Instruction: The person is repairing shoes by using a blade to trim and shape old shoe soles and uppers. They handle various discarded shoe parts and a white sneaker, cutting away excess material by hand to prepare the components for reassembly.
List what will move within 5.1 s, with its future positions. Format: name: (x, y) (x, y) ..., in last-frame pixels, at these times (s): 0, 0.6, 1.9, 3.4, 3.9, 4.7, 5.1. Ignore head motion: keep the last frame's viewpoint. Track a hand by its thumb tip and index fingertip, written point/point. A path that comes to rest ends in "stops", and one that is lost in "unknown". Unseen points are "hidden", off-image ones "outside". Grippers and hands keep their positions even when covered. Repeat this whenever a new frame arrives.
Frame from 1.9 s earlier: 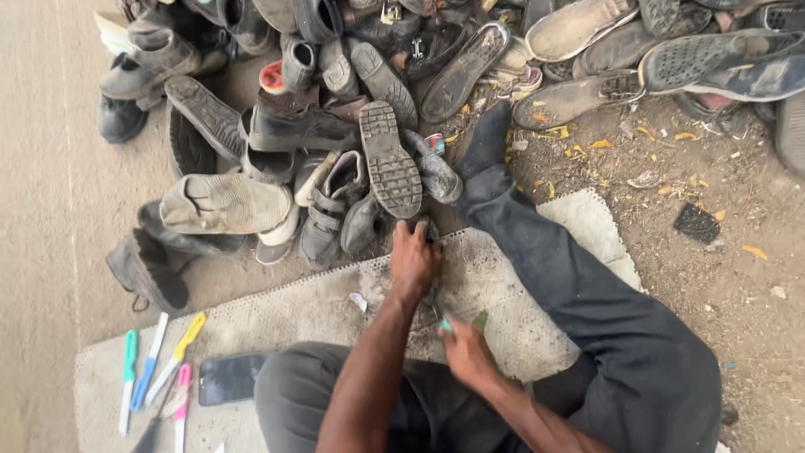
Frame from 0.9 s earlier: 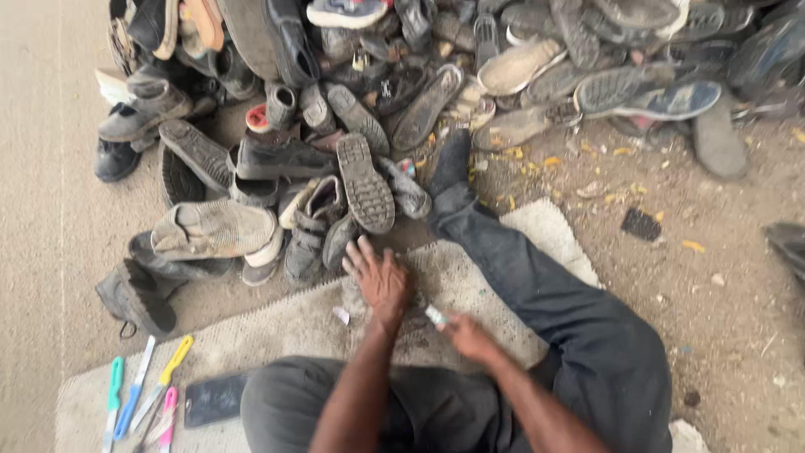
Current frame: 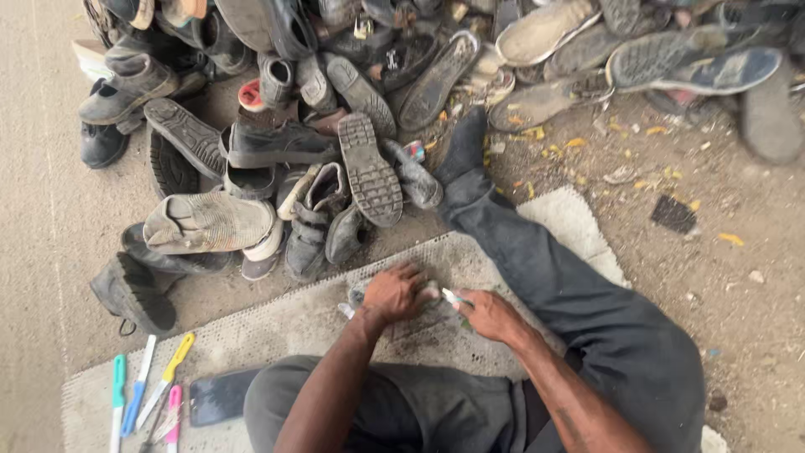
teal-handled knife: (457, 301) (467, 323) (459, 309) (455, 345) (450, 337) (454, 317) (453, 337)
small grey shoe with sole: (391, 298) (396, 291) (416, 309) (420, 314) (418, 309) (414, 303) (417, 296)
left hand: (438, 296)/(427, 278) (444, 306)/(435, 285) (441, 275)/(433, 273) (429, 267)/(420, 271) (429, 264)/(419, 268) (425, 267)/(410, 243) (423, 258)/(414, 250)
right hand: (454, 303)/(453, 289) (473, 337)/(471, 336) (457, 318)/(461, 309) (459, 359)/(461, 344) (454, 352)/(455, 338) (455, 324)/(453, 311) (455, 348)/(452, 335)

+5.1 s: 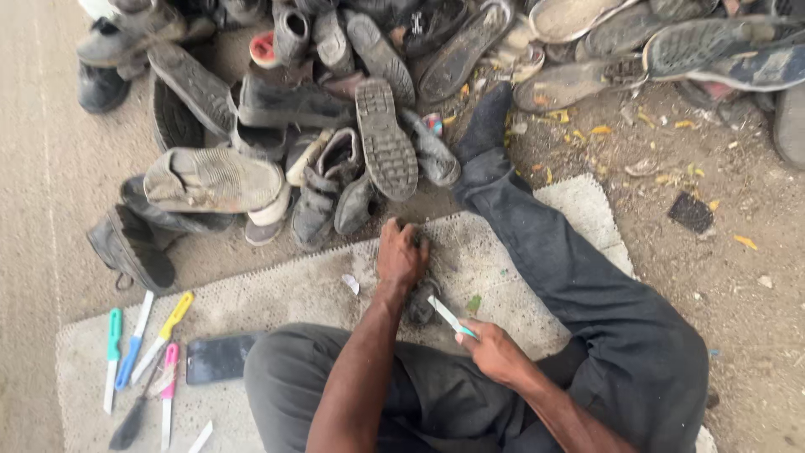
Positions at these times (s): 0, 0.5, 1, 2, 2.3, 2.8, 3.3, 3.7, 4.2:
teal-handled knife: (454, 322) (459, 293) (459, 312) (457, 320) (451, 311) (458, 321) (455, 314) (459, 330) (456, 339)
right hand: (456, 333)/(453, 320) (459, 297)/(457, 286) (461, 320)/(459, 303) (465, 332)/(467, 319) (449, 316)/(451, 306) (453, 322)/(455, 309) (454, 319)/(455, 311) (460, 341)/(461, 335) (455, 350)/(459, 340)

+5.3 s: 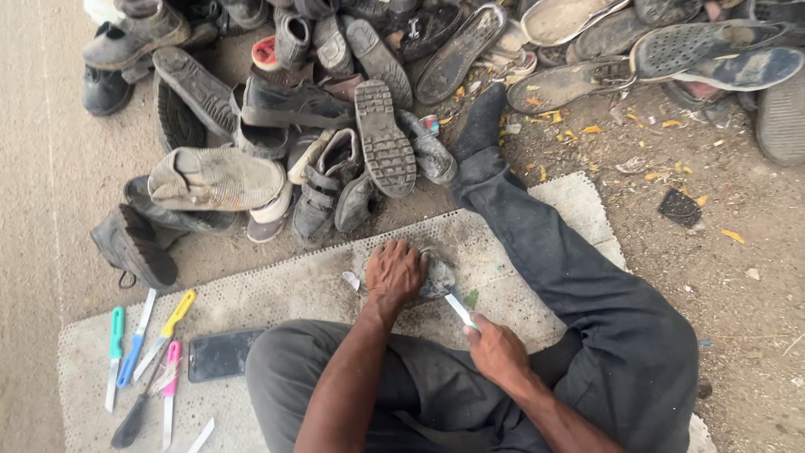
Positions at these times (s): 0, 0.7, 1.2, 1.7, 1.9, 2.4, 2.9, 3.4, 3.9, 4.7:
teal-handled knife: (463, 313) (464, 288) (458, 308) (444, 308) (439, 296) (434, 312) (433, 298) (424, 321) (450, 286) (448, 281)
left hand: (427, 256)/(412, 261) (408, 297)/(394, 267) (411, 293)/(400, 268) (412, 289)/(400, 269) (411, 283)/(397, 254) (410, 278)/(400, 264) (394, 265)/(388, 267) (396, 257)/(390, 264) (374, 245)/(371, 263) (386, 260)/(375, 252)
right hand: (464, 327)/(467, 317) (461, 296)/(461, 285) (459, 319)/(462, 310) (441, 319)/(447, 309) (435, 305)/(440, 298) (432, 323)/(435, 315) (430, 310)/(434, 305) (424, 334)/(419, 330) (451, 305)/(456, 292) (452, 297)/(454, 283)

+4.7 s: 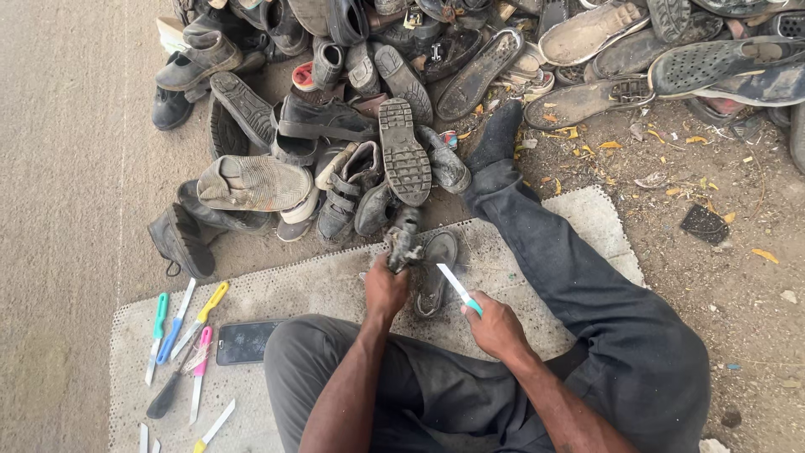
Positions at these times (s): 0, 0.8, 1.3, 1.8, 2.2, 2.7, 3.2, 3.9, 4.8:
teal-handled knife: (462, 291) (472, 268) (476, 271) (492, 282) (489, 283) (489, 272) (490, 293) (497, 276) (511, 277)
small grey shoe with sole: (435, 273) (440, 263) (443, 261) (446, 259) (444, 259) (448, 254) (446, 252) (430, 264) (447, 262)
small grey shoe upper: (402, 242) (417, 233) (429, 225) (442, 228) (439, 232) (447, 227) (441, 230) (393, 235) hidden
left hand: (403, 268)/(394, 261) (439, 285)/(409, 247) (429, 278)/(428, 242) (445, 284)/(438, 247) (457, 286)/(440, 254) (455, 284)/(444, 251) (456, 276)/(435, 250) (400, 252)/(394, 239) (490, 282)/(457, 253)
right hand: (464, 307)/(468, 294) (485, 300)/(487, 270) (489, 296)/(491, 271) (494, 291)/(491, 272) (491, 292)/(487, 274) (492, 276)/(484, 257) (485, 285)/(479, 272) (500, 294)/(496, 273) (494, 289)/(503, 293)

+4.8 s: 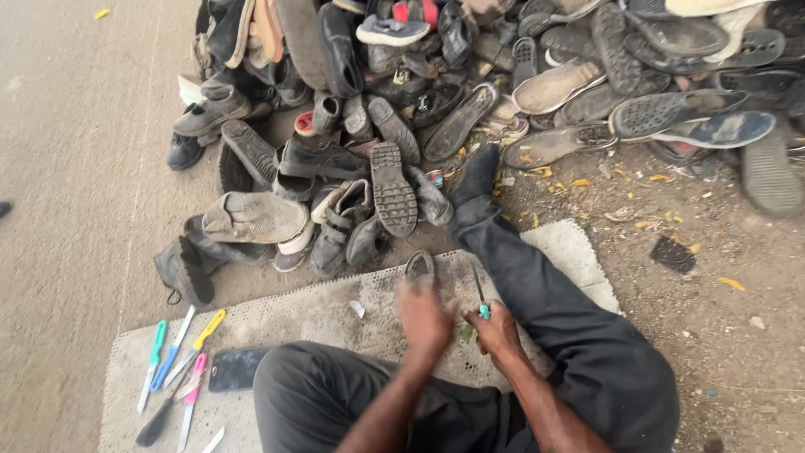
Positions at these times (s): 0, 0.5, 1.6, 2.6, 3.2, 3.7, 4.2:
teal-handled knife: (482, 302) (474, 313) (419, 230) (433, 344) (469, 290) (467, 303) (430, 302)
small grey shoe with sole: (420, 283) (432, 341) hidden hidden hidden hidden hidden
black shoe with chunky tread sole: (392, 189) (392, 189) (390, 191) (417, 289) (414, 309) (411, 272) (416, 267)
left hand: (458, 302)/(429, 275) (398, 351)/(403, 331) (384, 274)/(377, 273) (410, 288)/(405, 286) (418, 342)/(417, 327) (400, 313)/(393, 305) (395, 297)/(398, 297)
right hand: (466, 313)/(475, 318) (460, 322)/(467, 324) (404, 233)/(413, 243) (461, 348)/(445, 337) (465, 301)/(472, 289) (459, 306)/(468, 304) (436, 318)/(442, 312)

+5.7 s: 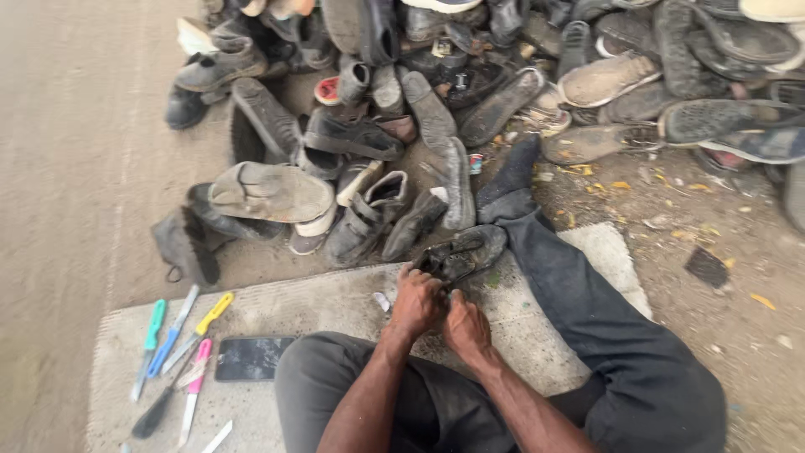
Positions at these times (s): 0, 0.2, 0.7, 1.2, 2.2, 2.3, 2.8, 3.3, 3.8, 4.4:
teal-handled knife: hidden (454, 316) (451, 321) (445, 330) (455, 354) (458, 357) (449, 355) (458, 353) (464, 364) (466, 348)
left hand: (442, 294)/(440, 291) (439, 288)/(438, 282) (442, 290)/(440, 285) (444, 291)/(442, 285) (461, 310)/(454, 306) (463, 315)/(456, 309) (464, 312)/(460, 303) (476, 300)/(466, 301) (473, 285)/(472, 291) (482, 288)/(485, 288)
right hand: (451, 306)/(454, 294) (457, 331)/(461, 328) (449, 331)/(444, 339) (440, 338)/(432, 338) (453, 362)/(450, 377) (454, 365)/(455, 382) (442, 356)/(441, 372) (451, 358)/(450, 366) (456, 375)/(454, 388) (459, 353)/(453, 362)

